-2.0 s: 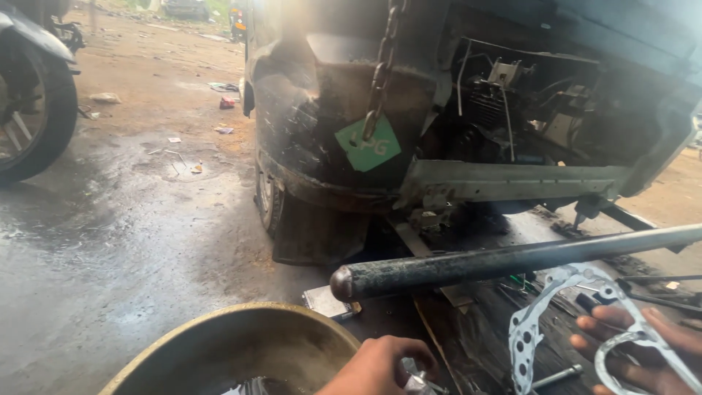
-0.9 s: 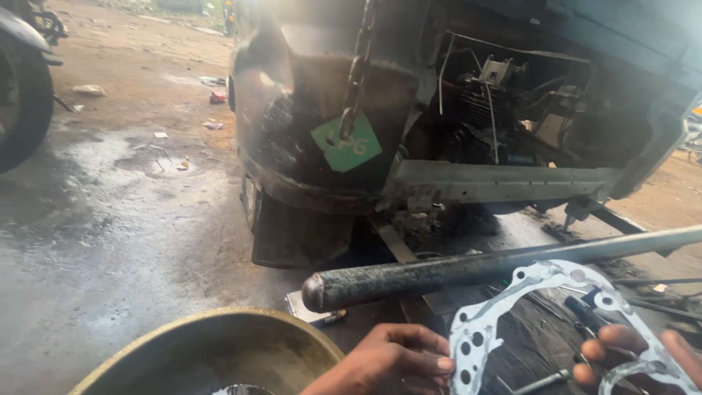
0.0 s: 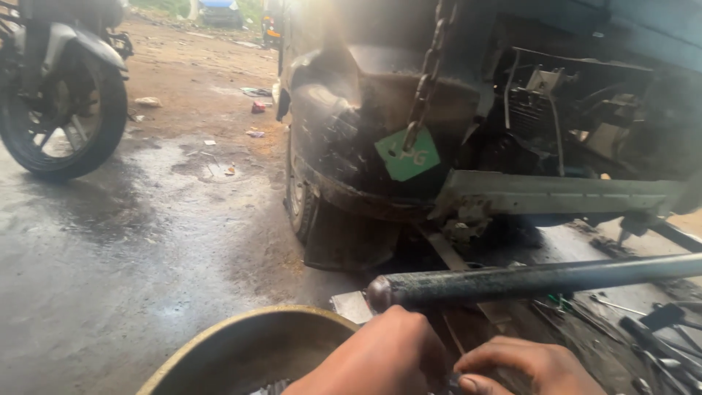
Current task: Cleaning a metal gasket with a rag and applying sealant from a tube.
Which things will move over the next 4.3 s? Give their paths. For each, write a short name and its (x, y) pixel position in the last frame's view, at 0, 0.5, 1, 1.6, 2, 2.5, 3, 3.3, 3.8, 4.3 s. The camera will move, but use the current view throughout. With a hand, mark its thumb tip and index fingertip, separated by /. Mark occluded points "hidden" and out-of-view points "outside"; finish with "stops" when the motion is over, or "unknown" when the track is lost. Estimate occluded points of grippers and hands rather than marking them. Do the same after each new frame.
grey metal gasket: (452, 386) (438, 386) (437, 391) outside outside outside outside outside outside (361, 386)
left hand: (422, 374)/(425, 369) (397, 384)/(389, 361) (375, 393)/(382, 392) (358, 383)/(356, 383) (338, 379)/(361, 383) outside outside (384, 391)/(383, 392) (338, 384)/(369, 384) (337, 355)/(352, 356)
right hand: (469, 380)/(466, 356) (472, 379)/(477, 379) (471, 383)/(477, 378) (473, 390)/(476, 383) (487, 386)/(490, 376) (483, 388)/(484, 378) outside/(489, 384) (491, 394)/(490, 384) (485, 380)/(486, 371) (413, 373)/(408, 332)

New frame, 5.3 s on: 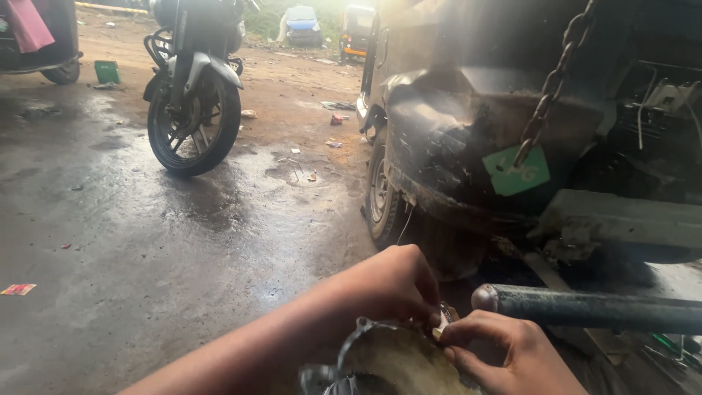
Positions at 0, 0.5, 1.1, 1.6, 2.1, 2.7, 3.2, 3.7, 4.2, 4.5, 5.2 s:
grey metal gasket: (389, 349) (441, 349) (416, 354) (450, 359) (448, 347) (455, 380) (451, 368) (470, 384) (463, 375) (468, 375) (451, 367)
left hand: (431, 328)/(432, 321) (439, 356)/(449, 329) (425, 329)/(441, 324) (441, 354)/(451, 337) (418, 335)/(427, 335) (432, 355)/(441, 354) (438, 344)/(421, 342) (442, 377)/(438, 368) (409, 363)/(419, 359) (403, 350)/(413, 357) (406, 335)/(423, 337)
right hand: (452, 357)/(446, 346) (459, 353)/(453, 341) (460, 355)/(452, 344) (468, 349)/(463, 340) (477, 350)/(470, 339) (454, 366)/(454, 341) (460, 366)/(452, 360) (466, 372)/(458, 358) (473, 375)/(465, 367) (485, 374)/(471, 362) (488, 365)/(478, 353)

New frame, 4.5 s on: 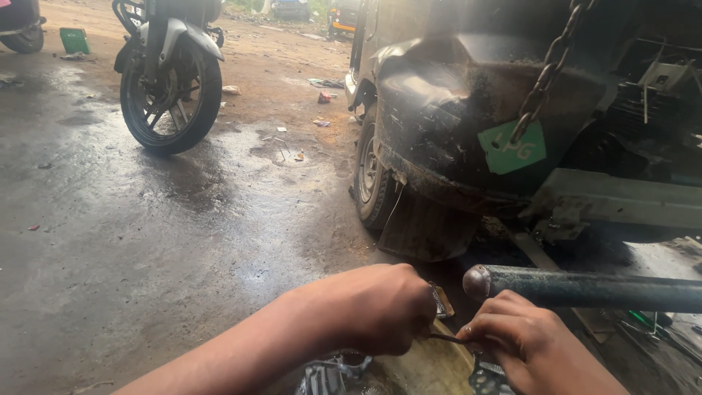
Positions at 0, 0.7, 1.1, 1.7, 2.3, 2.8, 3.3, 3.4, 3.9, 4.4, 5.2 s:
grey metal gasket: (461, 357) (444, 348) (438, 355) (458, 347) (458, 346) (445, 342) (430, 350) (430, 353) (472, 367) (448, 353) (430, 364)
left hand: (396, 334)/(405, 340) (398, 318)/(416, 319) (416, 319)/(433, 317) (433, 351)/(450, 334) (410, 335)/(420, 334) (407, 339)/(413, 333) (424, 334)/(424, 333) (440, 335)/(427, 333) (428, 357)/(432, 358) (420, 347)/(416, 349) (416, 352)/(422, 347)
right hand: (476, 354)/(463, 342) (480, 345)/(470, 333) (448, 341)/(445, 329) (469, 334)/(459, 321) (475, 336)/(473, 328) (455, 341)/(449, 312) (469, 340)/(453, 337) (472, 341)/(458, 338) (471, 350)/(469, 345) (478, 348)/(468, 343) (436, 368)/(423, 343)

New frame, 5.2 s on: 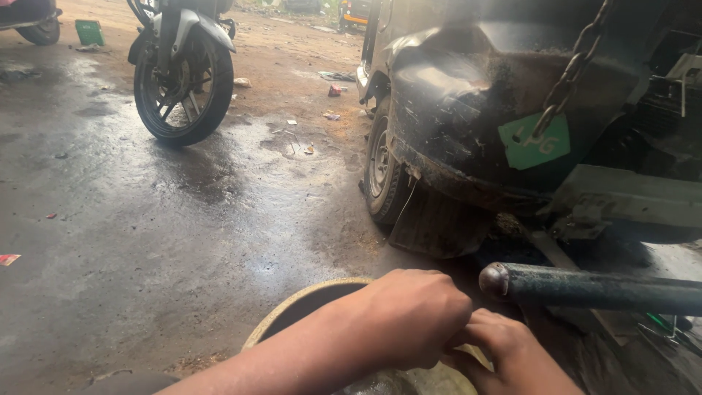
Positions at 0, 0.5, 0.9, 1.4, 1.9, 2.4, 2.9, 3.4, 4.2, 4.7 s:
grey metal gasket: (444, 362) (429, 350) (438, 342) (424, 326) (412, 317) (428, 315) (417, 322) (401, 312) (436, 295) (420, 307)
left hand: (431, 350)/(437, 345) (426, 338)/(427, 338) (428, 323)/(415, 315) (429, 312)/(409, 308) (424, 308)/(399, 304) (404, 320)/(402, 304) (414, 279)/(397, 273) (413, 277)/(425, 266) (417, 298)/(429, 292) (397, 297)/(402, 297)
right hand: (449, 367)/(436, 341) (458, 350)/(446, 340) (494, 304)/(495, 310) (437, 309)/(424, 312) (444, 288)/(424, 295) (448, 282)/(437, 286) (439, 283)/(444, 278) (450, 287)/(446, 281) (457, 293)/(451, 272) (474, 298)/(471, 291)

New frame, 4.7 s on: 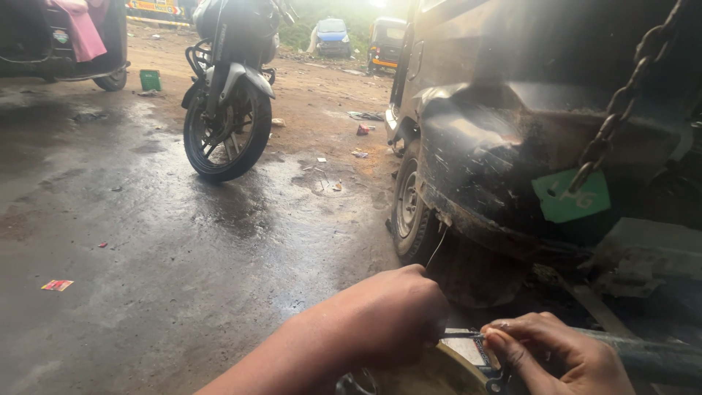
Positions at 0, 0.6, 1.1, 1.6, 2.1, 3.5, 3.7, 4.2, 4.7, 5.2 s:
grey metal gasket: (444, 353) (449, 354) (425, 336) (401, 349) (416, 337) (403, 354) (401, 350) (409, 331) (393, 318) (377, 310)
left hand: (421, 343)/(426, 343) (467, 346)/(448, 325) (414, 304)/(443, 296) (433, 322)/(442, 320) (418, 318)/(434, 313) (444, 320)/(447, 318) (445, 322)/(445, 314) (428, 303)/(436, 300) (438, 283)/(428, 289) (403, 281)/(400, 282)
right hand: (501, 346)/(498, 338) (494, 331)/(496, 331) (489, 319)/(492, 295) (475, 320)/(472, 310) (501, 307)/(492, 301) (472, 331)/(467, 313) (482, 327)/(475, 317) (466, 327)/(468, 279) (453, 289)/(447, 293) (455, 302)/(451, 266)

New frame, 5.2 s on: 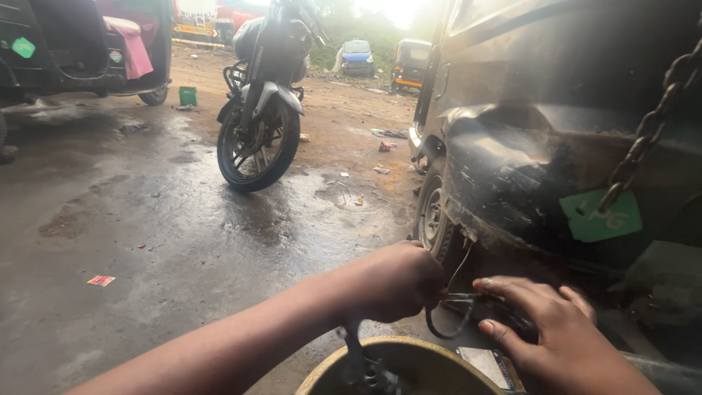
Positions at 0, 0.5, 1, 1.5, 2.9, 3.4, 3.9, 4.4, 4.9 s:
grey metal gasket: (406, 327) (423, 343) (418, 345) (419, 331) (397, 333) (431, 348) (416, 339) (425, 340) (425, 340)
left hand: (433, 299)/(429, 300) (422, 318)/(453, 320) (452, 309)/(458, 310) (423, 296)/(426, 297) (440, 302)/(440, 294) (461, 314)/(424, 318) (449, 297)/(443, 295) (447, 305)/(461, 296) (456, 290)/(440, 296)
right hand: (485, 323)/(480, 287) (484, 311)/(482, 319) (480, 329)/(468, 310) (494, 323)/(483, 316) (464, 333)/(460, 288) (477, 304)/(476, 302) (469, 332)/(476, 301) (467, 324)/(472, 276) (489, 292)/(474, 296)

